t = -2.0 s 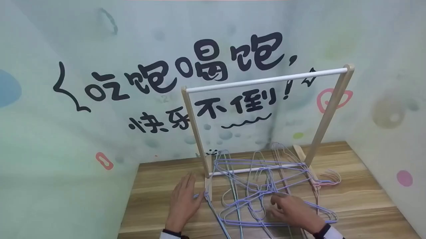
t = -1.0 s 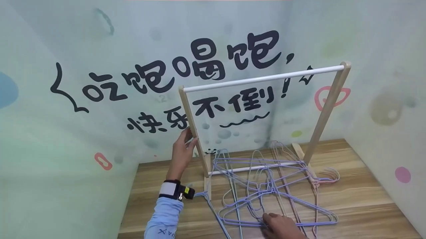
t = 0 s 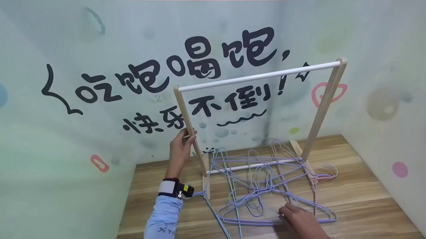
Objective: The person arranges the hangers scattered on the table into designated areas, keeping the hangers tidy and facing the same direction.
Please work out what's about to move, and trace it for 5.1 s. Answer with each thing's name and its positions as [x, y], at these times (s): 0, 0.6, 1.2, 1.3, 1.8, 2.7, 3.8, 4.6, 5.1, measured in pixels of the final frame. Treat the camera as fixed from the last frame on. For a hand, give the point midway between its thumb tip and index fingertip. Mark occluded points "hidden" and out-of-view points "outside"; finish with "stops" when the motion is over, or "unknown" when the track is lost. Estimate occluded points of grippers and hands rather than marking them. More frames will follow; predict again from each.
blue wire hanger: [275, 205] [274, 196] [277, 186] [279, 182] [292, 169] [316, 141] [340, 114] [339, 109] [334, 115]
right hand: [279, 211] [295, 194] [306, 183] [310, 182] [320, 173] [350, 150] [374, 124] [371, 116] [366, 119]

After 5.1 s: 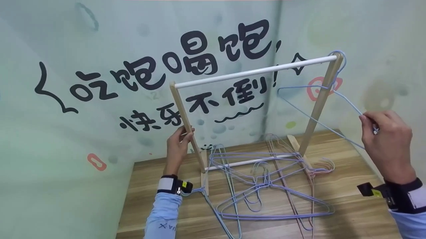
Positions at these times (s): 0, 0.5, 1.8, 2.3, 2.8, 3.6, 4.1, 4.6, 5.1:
right hand: [363, 111] [360, 113] [328, 139] [298, 164] [290, 182] [291, 187] [292, 188] [295, 189] [295, 190]

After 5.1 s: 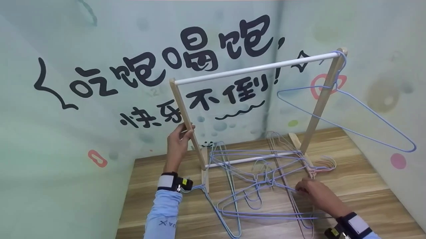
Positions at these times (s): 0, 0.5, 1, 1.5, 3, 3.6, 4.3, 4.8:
blue wire hanger: [275, 199] [273, 199] [272, 198] [272, 196] [300, 145] [311, 129] [329, 112] [334, 105]
right hand: [296, 188] [296, 187] [292, 186] [294, 182] [325, 145] [336, 129] [354, 111] [358, 104]

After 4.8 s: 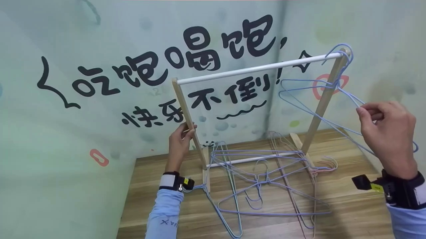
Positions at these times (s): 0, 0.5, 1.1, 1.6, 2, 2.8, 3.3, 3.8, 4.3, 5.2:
blue wire hanger: [337, 105] [337, 103] [332, 110] [331, 111] [333, 112] [336, 113] stops
right hand: [360, 104] [361, 101] [353, 104] [352, 105] [356, 104] [300, 146] [291, 163] [289, 172] [288, 183] [286, 184]

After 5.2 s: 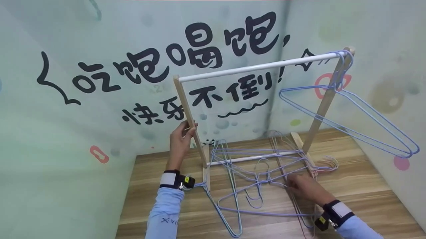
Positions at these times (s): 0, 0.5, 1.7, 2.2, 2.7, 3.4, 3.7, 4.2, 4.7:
lavender-blue wire hanger: [271, 199] [272, 199] [272, 196] [276, 186] [278, 177] [278, 174] [278, 172] [279, 163] [283, 156]
right hand: [287, 184] [287, 184] [289, 183] [291, 173] [295, 167] [296, 164] [297, 162] [301, 155] [304, 149]

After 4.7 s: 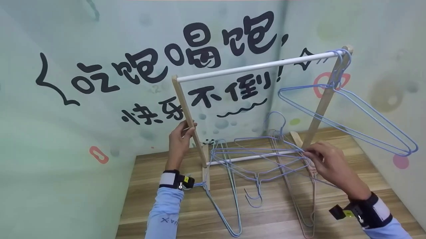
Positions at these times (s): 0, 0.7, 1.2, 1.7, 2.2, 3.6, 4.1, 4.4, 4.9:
lavender-blue wire hanger: [282, 155] [290, 144] [298, 134] [305, 124] [317, 116] [326, 103] [322, 106] [320, 110] [321, 110]
right hand: [303, 149] [314, 140] [323, 132] [331, 122] [343, 115] [353, 99] [346, 100] [342, 103] [344, 104]

